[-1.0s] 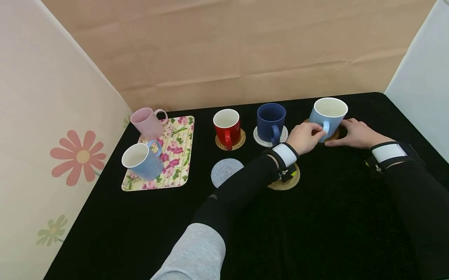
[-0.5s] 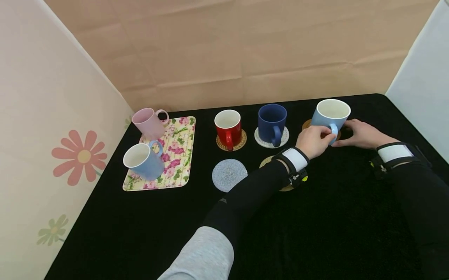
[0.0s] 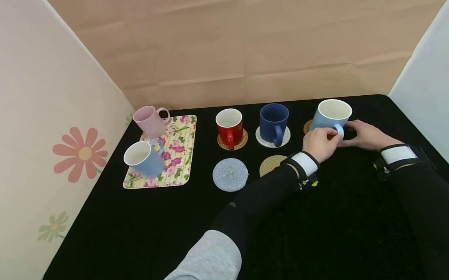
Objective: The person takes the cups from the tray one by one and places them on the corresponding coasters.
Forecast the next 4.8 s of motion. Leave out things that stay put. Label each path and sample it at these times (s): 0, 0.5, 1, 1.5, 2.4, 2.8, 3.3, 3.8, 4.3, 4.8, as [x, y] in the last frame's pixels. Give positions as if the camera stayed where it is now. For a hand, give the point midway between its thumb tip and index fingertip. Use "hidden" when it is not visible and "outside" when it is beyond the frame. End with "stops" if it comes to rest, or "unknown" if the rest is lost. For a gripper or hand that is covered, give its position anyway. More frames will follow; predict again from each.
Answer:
small light blue mug with flower: [145, 159] [145, 159] [145, 159] [145, 159] [145, 159] [143, 157] [141, 156] [143, 154] [153, 153] [158, 152]
left hand: [349, 134] [350, 134] [344, 143] [303, 166] [183, 142] [165, 139] [165, 135] [169, 150] [163, 165] [160, 166]
right hand: [346, 134] [347, 134] [349, 134] [366, 129] [311, 161] [293, 168] [294, 170] [290, 170] [284, 172] [257, 172]

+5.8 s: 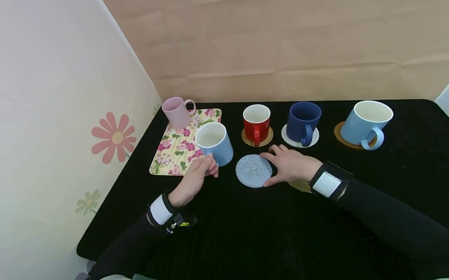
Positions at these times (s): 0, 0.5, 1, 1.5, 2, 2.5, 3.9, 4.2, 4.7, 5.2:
small light blue mug with flower: [214, 143] [235, 154] [243, 155] [250, 157] [253, 159] stops
left hand: [214, 163] [234, 174] [243, 175] [250, 178] [252, 181] [256, 182] [266, 181] [265, 183] [240, 179] [209, 132]
right hand: [266, 170] [267, 170] [267, 170] [268, 170] [269, 171] [269, 171] [269, 171] [269, 171] [282, 171] [304, 170]

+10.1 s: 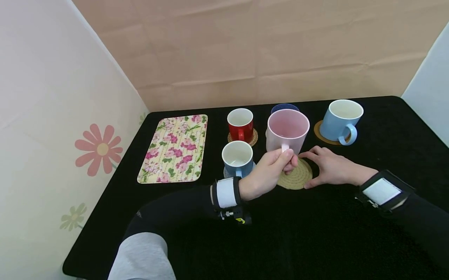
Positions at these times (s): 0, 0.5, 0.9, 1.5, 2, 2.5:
pink mug: [287, 132] [287, 142] [290, 153] [291, 156] [293, 156] [297, 157]
left hand: [300, 159] [303, 166] [305, 177] [309, 180] [310, 183] [315, 185]

